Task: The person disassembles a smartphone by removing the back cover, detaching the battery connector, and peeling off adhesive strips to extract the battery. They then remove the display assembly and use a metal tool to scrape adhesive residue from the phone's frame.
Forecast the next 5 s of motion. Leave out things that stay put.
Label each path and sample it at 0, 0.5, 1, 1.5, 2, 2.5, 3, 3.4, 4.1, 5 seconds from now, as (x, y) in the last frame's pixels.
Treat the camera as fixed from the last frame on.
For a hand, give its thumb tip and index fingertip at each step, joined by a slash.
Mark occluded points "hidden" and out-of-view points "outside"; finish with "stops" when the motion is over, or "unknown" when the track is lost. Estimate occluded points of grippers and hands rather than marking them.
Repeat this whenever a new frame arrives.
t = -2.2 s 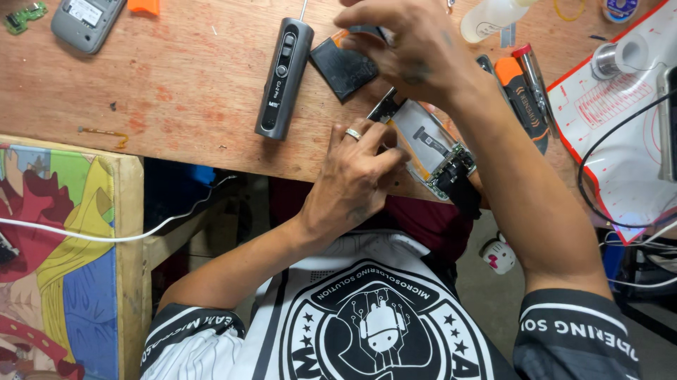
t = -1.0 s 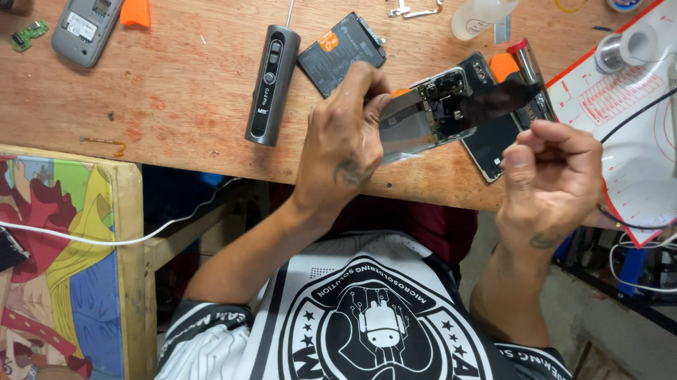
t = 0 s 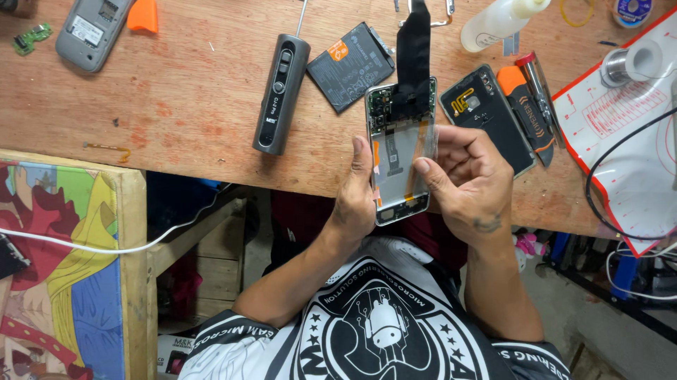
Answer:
smartphone frame with circuit board: (401, 151) (404, 145) (407, 132) (404, 126) (408, 130) (409, 136) (410, 141) (410, 149) stops
left hand: (354, 144)/(407, 139) (361, 143)/(410, 143) (371, 145)/(395, 159) (369, 136)/(396, 158) (371, 139)/(400, 161) (369, 139)/(399, 153) (373, 144)/(395, 157) (371, 139)/(405, 150) (368, 134)/(429, 132) (371, 136)/(429, 136)
right hand: (418, 160)/(433, 133) (409, 159)/(420, 145) (385, 160)/(397, 155) (387, 141)/(397, 148) (395, 146)/(404, 157) (400, 151)/(408, 162) (410, 154)/(419, 163) (426, 151)/(432, 158) (380, 199)/(397, 194) (399, 193)/(410, 201)

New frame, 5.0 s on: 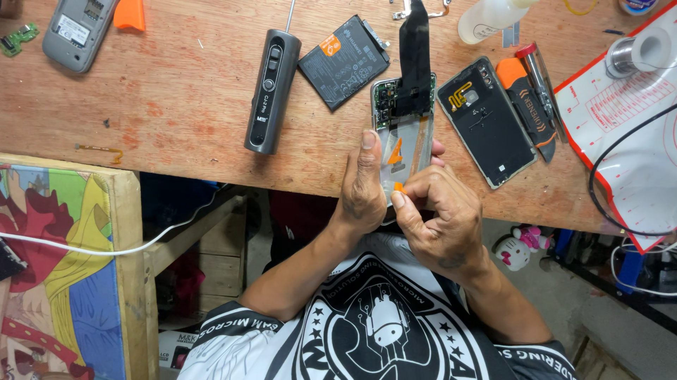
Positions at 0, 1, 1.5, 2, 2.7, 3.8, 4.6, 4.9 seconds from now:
left hand: (365, 133)/(425, 132) (371, 138)/(427, 139) (371, 144)/(428, 136) (395, 147)/(433, 145) (374, 151)/(434, 150) (375, 152)/(433, 155) (393, 147)/(437, 152) (416, 158)/(434, 151)
right hand: (394, 191)/(405, 199) (410, 199)/(417, 206) (409, 191)/(418, 195) (407, 195)/(423, 174) (410, 189)/(420, 198) (432, 194)/(433, 205) (426, 172)/(442, 181) (433, 174)/(455, 182)

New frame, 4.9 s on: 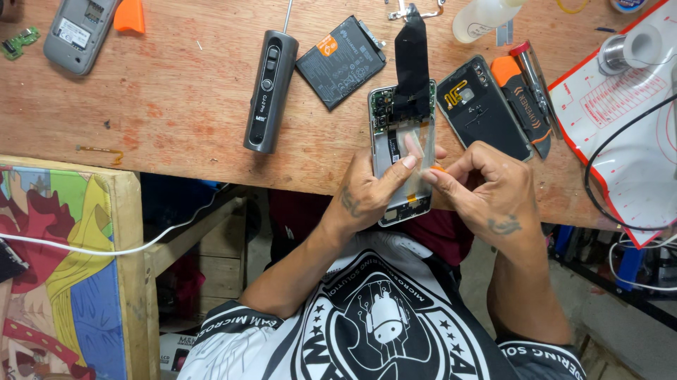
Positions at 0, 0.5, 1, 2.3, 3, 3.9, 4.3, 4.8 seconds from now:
smartphone frame with circuit board: (402, 151) (409, 153) (410, 153) (413, 150) (408, 147) (405, 145) (412, 144) (415, 146)
left hand: (413, 156)/(431, 149) (417, 150)/(435, 157) (422, 153)/(425, 161) (426, 157)/(426, 170) (423, 159)/(421, 171) (420, 159)/(420, 164) (422, 153)/(421, 158) (424, 166)/(432, 168)
right hand: (431, 172)/(452, 180) (513, 218)/(483, 219) (444, 238)/(452, 217) (435, 146)/(449, 132) (413, 146)/(428, 137) (406, 141)/(422, 136) (417, 151)/(430, 148) (425, 153)/(444, 147)

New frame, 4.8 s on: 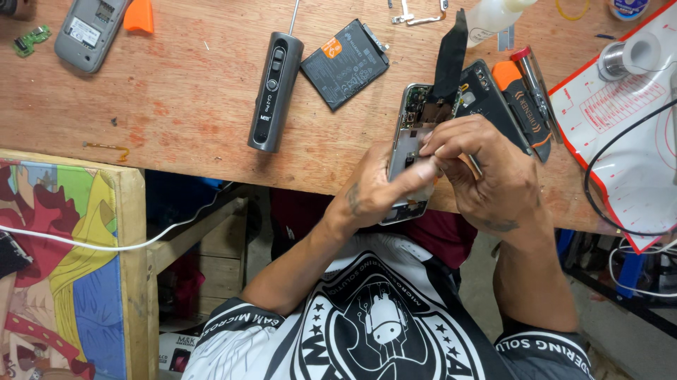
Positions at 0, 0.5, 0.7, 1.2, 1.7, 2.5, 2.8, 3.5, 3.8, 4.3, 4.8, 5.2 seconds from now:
smartphone frame with circuit board: (417, 148) (412, 149) (411, 146) (416, 135) (415, 136) (422, 133) (417, 133) (420, 133) (429, 124) (427, 118) (422, 127) (412, 130)
phone display panel: hidden hidden hidden hidden hidden (416, 133) (410, 133) (407, 137) (386, 133) (362, 131) (353, 136) (341, 137)
left hand: (425, 167)/(433, 170) (380, 137)/(427, 162) (372, 131)/(429, 140) (386, 135)/(421, 130) (394, 139)/(427, 114) (418, 178)/(419, 101) (414, 179)/(408, 99) (405, 175)/(406, 100) (386, 169)/(400, 132) (357, 161)/(375, 146) (367, 150)/(375, 142) (351, 144)/(356, 147)
right hand: (426, 155)/(445, 149) (432, 159)/(450, 154) (435, 165)/(464, 148) (382, 213)/(422, 155) (393, 207)/(415, 163) (420, 203)/(429, 159) (415, 200)/(423, 161) (424, 197)/(430, 159) (446, 183)/(444, 151) (457, 167)/(452, 149) (448, 169)/(441, 155) (434, 171)/(427, 156)

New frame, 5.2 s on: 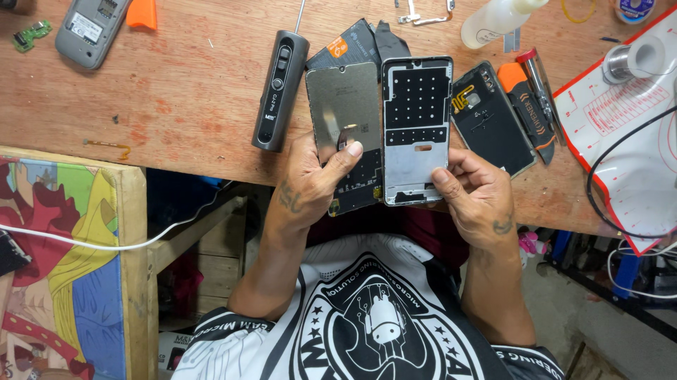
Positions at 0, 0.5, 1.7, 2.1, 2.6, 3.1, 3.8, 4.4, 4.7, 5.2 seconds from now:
smartphone frame with circuit board: (417, 131) (424, 115) (411, 116) (410, 116) (408, 114) (407, 113) (414, 125) (420, 118) (419, 109) (390, 159)
phone display panel: (346, 137) (325, 149) (159, 118) (167, 101) (167, 101) (175, 100) stops
left hand: (357, 145)/(361, 148) (332, 155)/(335, 140) (167, 120)/(138, 92) (167, 95)/(133, 63) (169, 100)/(134, 69) (154, 119)/(120, 92) (393, 164)/(395, 143) (395, 165)/(397, 141) (404, 178)/(402, 148) (403, 225)/(409, 137)
right hand: (438, 173)/(431, 157) (430, 161)/(435, 132) (411, 174)/(439, 134) (409, 190)/(435, 144) (406, 185)/(421, 156) (385, 181)/(384, 174) (397, 190)/(400, 187) (431, 176)/(443, 171) (442, 158)/(451, 131) (440, 170)/(429, 149)

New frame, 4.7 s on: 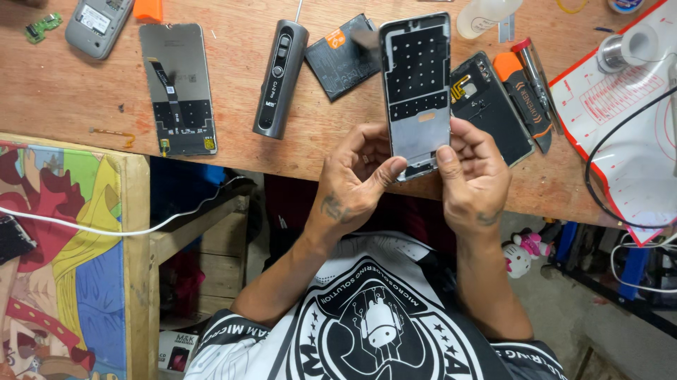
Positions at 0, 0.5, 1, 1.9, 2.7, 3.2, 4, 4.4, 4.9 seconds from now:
smartphone frame with circuit board: (418, 97) (389, 147) (361, 144) (357, 162) (344, 160) stops
thin metal scraping tool: (533, 80) (533, 80) (533, 80) hidden (440, 180) (440, 180) (437, 176) stops
left hand: (403, 163)/(401, 135) (402, 208)/(407, 123) (396, 165)/(362, 103) (393, 176)/(363, 123) (381, 173)/(346, 117) (378, 170)/(345, 111) stops
right hand: (441, 146)/(449, 121) (439, 158)/(428, 138) (561, 98)/(572, 77) (553, 136)/(558, 129) (434, 173)/(439, 166) (431, 174)/(438, 174) (424, 173)/(432, 172) (416, 168)/(426, 167) (423, 165)/(431, 168)

